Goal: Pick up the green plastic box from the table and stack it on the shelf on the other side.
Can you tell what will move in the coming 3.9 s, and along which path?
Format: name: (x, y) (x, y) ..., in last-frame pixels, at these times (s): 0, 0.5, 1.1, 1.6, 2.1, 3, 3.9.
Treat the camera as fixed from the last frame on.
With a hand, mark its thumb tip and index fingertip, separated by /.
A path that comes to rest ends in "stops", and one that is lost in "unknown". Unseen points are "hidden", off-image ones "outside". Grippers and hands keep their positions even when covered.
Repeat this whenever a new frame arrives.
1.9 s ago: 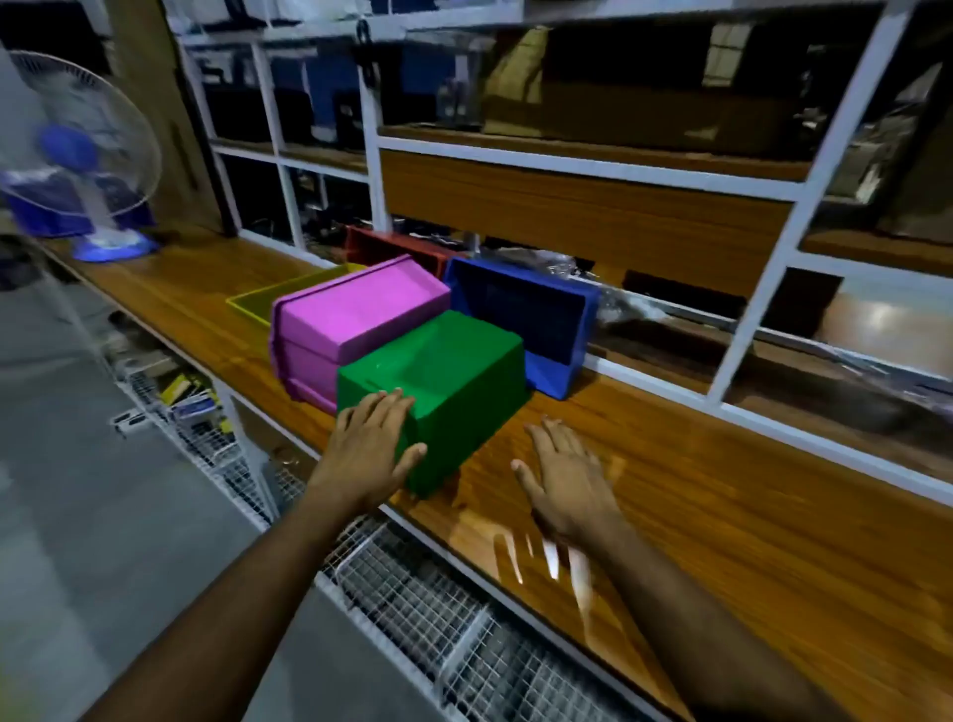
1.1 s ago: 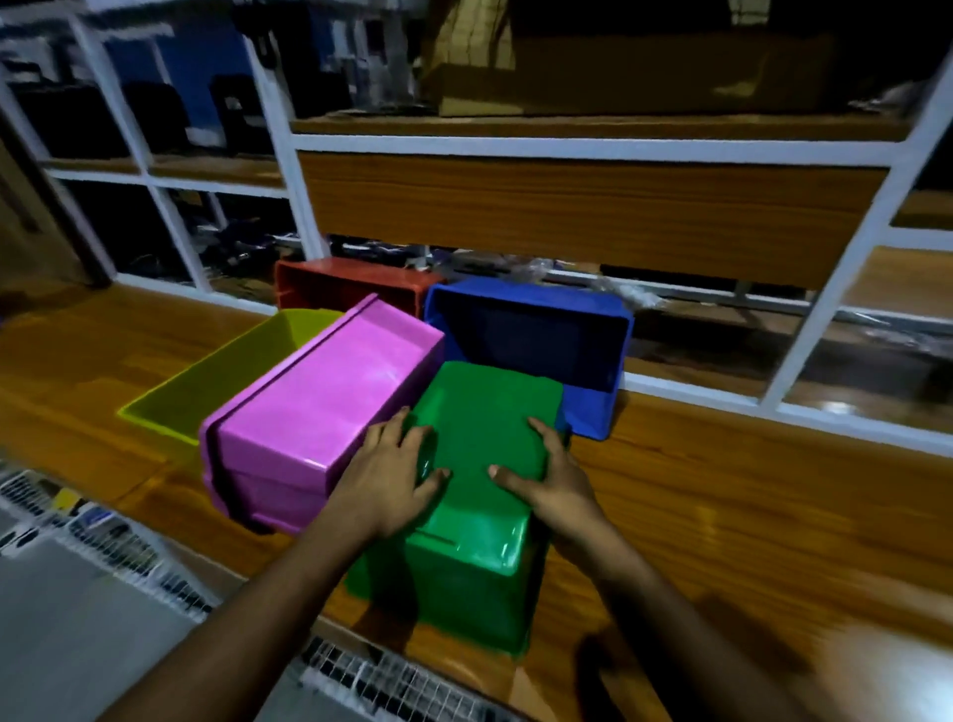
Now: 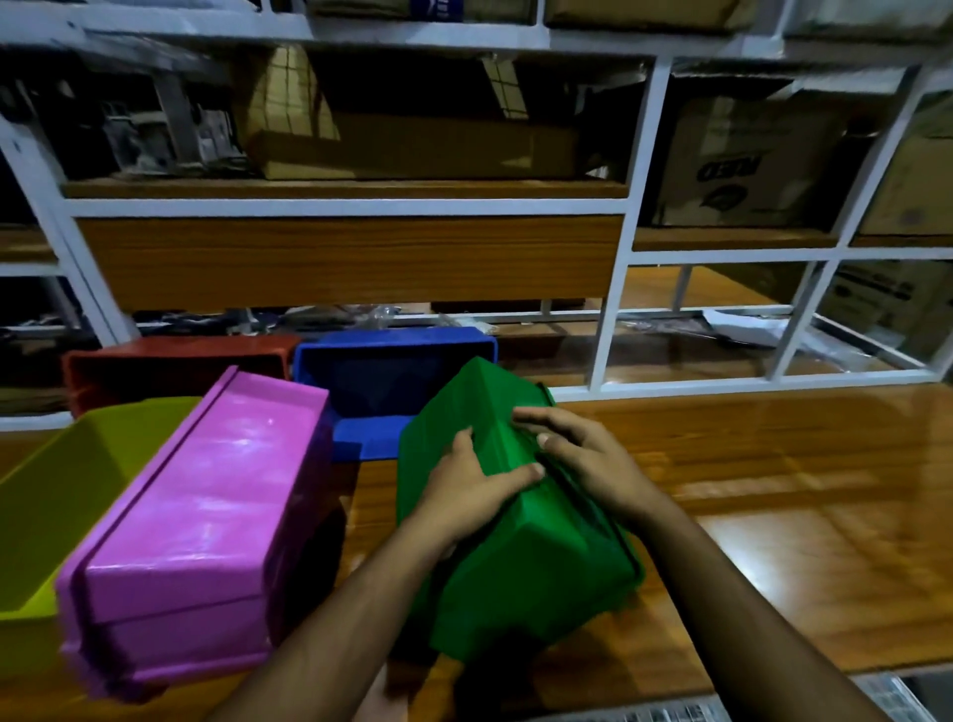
green plastic box: (506, 514) (543, 505) (511, 524) (509, 525) (524, 583) (494, 528) (627, 536)
left hand: (541, 459)/(478, 422) (496, 487)/(480, 435) (458, 474)/(446, 476) (426, 502)/(428, 491) (481, 481)/(487, 454) (408, 483)/(409, 464) (534, 479)/(561, 466)
right hand: (538, 444)/(518, 419) (556, 439)/(552, 429) (553, 471)/(570, 471) (573, 476)/(572, 469) (537, 485)/(533, 481) (571, 471)/(603, 445) (736, 520)/(732, 525)

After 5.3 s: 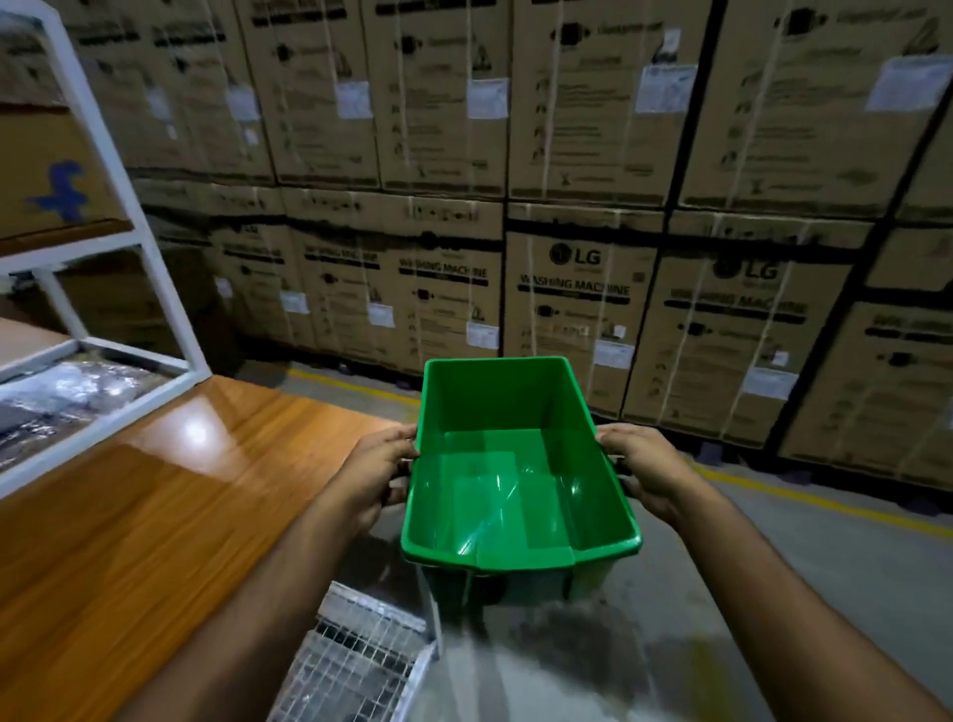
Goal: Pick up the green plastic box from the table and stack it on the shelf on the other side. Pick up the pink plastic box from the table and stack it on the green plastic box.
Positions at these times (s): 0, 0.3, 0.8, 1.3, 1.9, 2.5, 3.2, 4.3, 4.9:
green plastic box: (509, 473) (446, 385) (351, 365) (337, 379) (346, 383) (347, 384) (348, 385) (348, 372) hidden
left hand: (419, 457)/(441, 437) (369, 385)/(385, 364) (283, 405)/(271, 385) (279, 432)/(255, 408) (283, 440)/(258, 421) (286, 442)/(258, 425) (288, 440)/(260, 426) (148, 576)/(54, 571) unknown
right hand: (597, 439)/(581, 439) (508, 361)/(493, 358) (380, 338)/(365, 342) (365, 348)/(347, 350) (375, 349)/(355, 351) (373, 350)/(356, 354) (370, 352)/(352, 355) (210, 475)/(157, 456) outside

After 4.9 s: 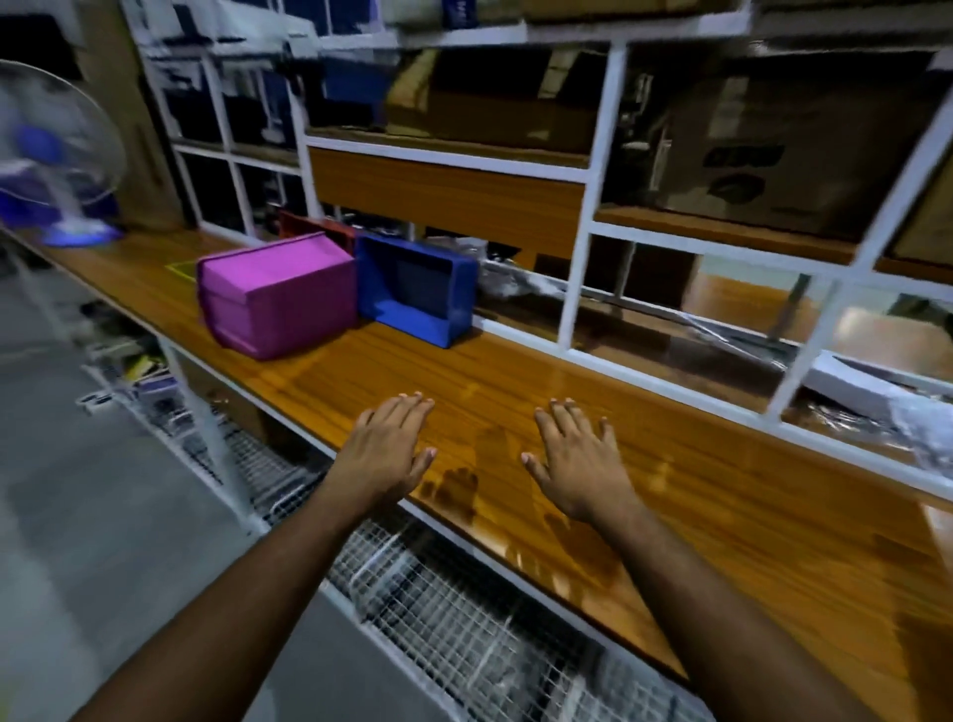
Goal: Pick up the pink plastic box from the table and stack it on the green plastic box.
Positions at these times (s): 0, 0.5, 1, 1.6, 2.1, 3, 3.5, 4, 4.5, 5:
pink plastic box: (280, 293) (280, 293) (303, 303) (329, 329) (351, 346) (362, 394) (382, 364) (376, 301) (384, 315) (450, 493)
left hand: (436, 444)/(429, 394) (306, 347)/(304, 314) (252, 256)/(248, 233) (288, 274)/(296, 270) (275, 292)/(288, 289) (340, 312)/(358, 305) (320, 290)/(318, 291) (299, 265)/(309, 251) (321, 267)/(339, 249) (414, 400)/(448, 382)
right hand: (521, 449)/(538, 402) (369, 352)/(388, 324) (305, 290)/(326, 267) (304, 254)/(319, 275) (334, 310)/(344, 308) (361, 319)/(366, 319) (388, 321)/(400, 324) (382, 289)/(389, 276) (384, 301)/(394, 294) (442, 552)/(467, 542)

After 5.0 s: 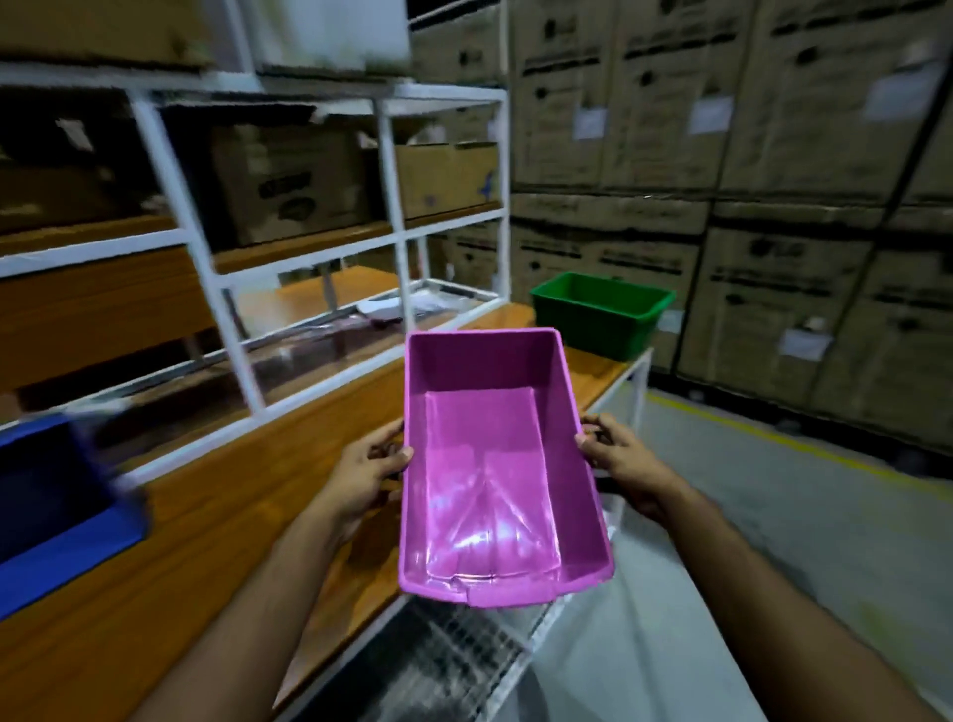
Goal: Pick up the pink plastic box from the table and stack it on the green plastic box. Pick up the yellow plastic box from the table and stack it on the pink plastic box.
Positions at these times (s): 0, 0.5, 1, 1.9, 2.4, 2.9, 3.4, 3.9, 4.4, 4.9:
pink plastic box: (496, 464) (839, 418) (884, 335) (727, 205) (683, 221) (670, 245) (656, 264) (666, 257) (666, 257) hidden
left hand: (417, 454)/(415, 417) (733, 400)/(731, 376) (804, 322)/(806, 306) (645, 228)/(637, 218) (604, 248)/(596, 241) (594, 281)/(591, 274) (587, 302)/(578, 301) (599, 291)/(586, 293) (605, 308)/(582, 300) (554, 446)/(511, 436)
right hand: (575, 440)/(567, 427) (917, 425)/(905, 408) outside/(948, 336) (689, 214)/(678, 213) (635, 230)/(626, 232) (631, 255)/(625, 256) (626, 275)/(620, 276) (630, 269)/(622, 266) (610, 291)/(592, 289) (557, 410)/(513, 391)

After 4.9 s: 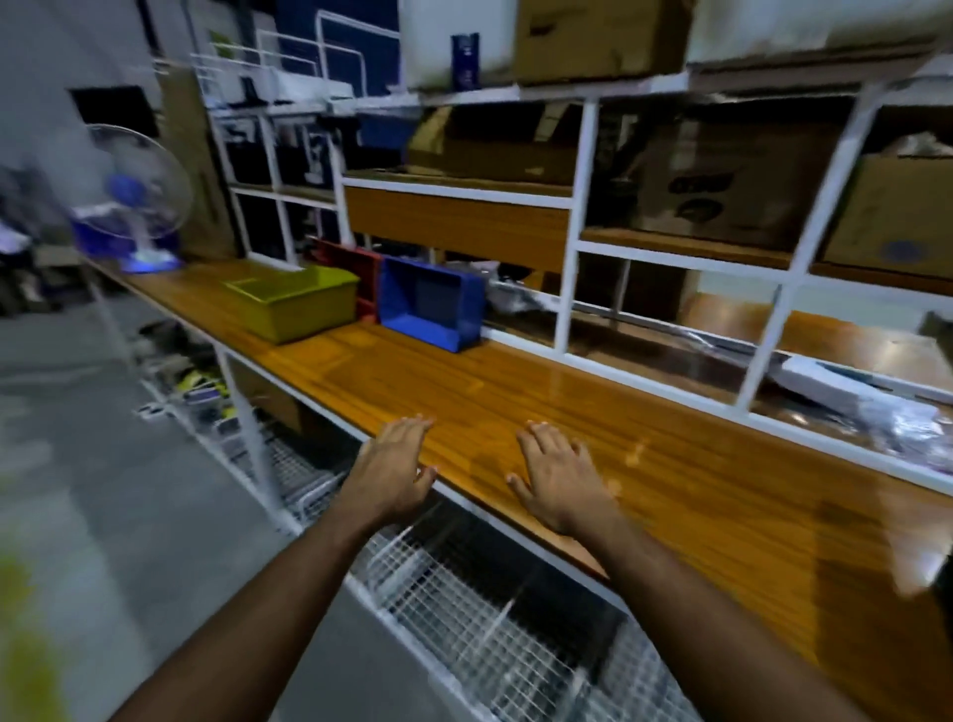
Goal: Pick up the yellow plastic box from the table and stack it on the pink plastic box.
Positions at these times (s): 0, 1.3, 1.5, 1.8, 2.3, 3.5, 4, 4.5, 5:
yellow plastic box: (295, 301) (295, 301) (304, 308) (305, 318) (335, 334) (364, 355) (362, 348) (367, 388) (372, 585)
left hand: (440, 460)/(429, 412) (268, 293)/(269, 274) (280, 301)/(290, 286) (267, 312)/(294, 295) (257, 313)/(283, 314) (292, 303)/(294, 302) (293, 289)/(299, 288) (322, 320)/(336, 321) (379, 463)/(392, 472)
right hand: (506, 470)/(519, 424) (293, 303)/(311, 289) (290, 301)/(307, 287) (298, 306)/(303, 286) (298, 314)/(308, 314) (349, 319)/(365, 314) (343, 312)/(345, 308) (332, 383)/(347, 372) (291, 669)/(325, 649)

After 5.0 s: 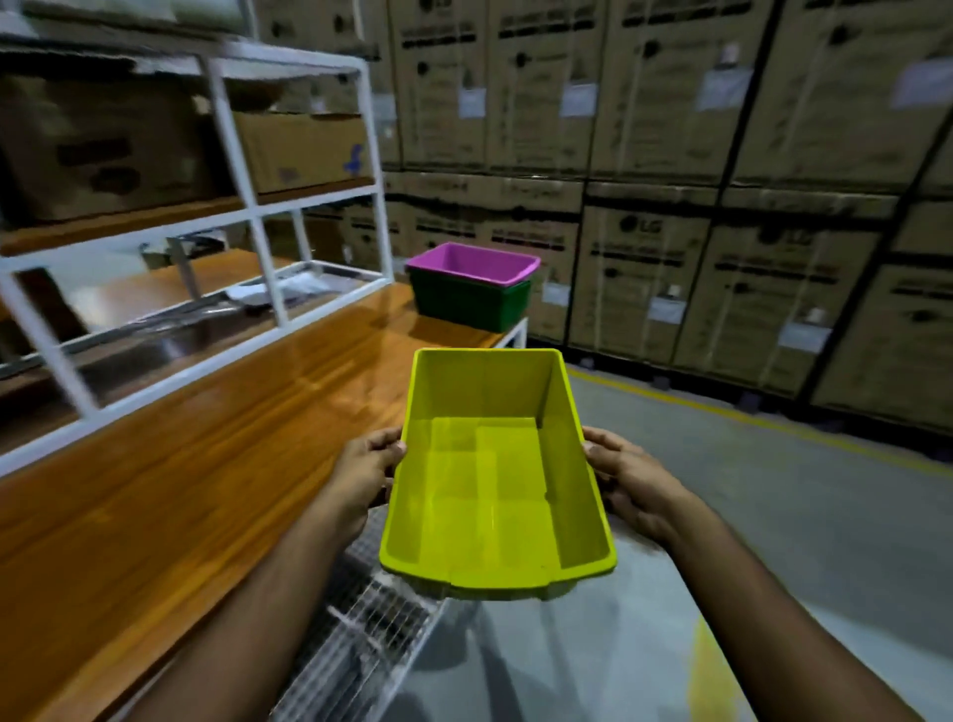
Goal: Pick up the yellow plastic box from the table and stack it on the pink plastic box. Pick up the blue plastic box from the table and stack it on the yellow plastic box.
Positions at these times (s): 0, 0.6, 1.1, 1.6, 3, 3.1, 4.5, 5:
yellow plastic box: (493, 469) (610, 316) (559, 220) (499, 208) (497, 257) (492, 261) hidden hidden
left hand: (406, 444)/(421, 429) (547, 299)/(554, 292) (507, 208)/(516, 200) (462, 204)/(463, 194) (472, 271)/(462, 266) (472, 272)/(462, 269) (74, 619)/outside outside
right hand: (580, 446)/(565, 432) (677, 298)/(662, 296) (606, 201)/(594, 202) (519, 191)/(509, 190) (512, 247)/(503, 246) (509, 247)/(501, 244) (191, 496)/(158, 466) outside

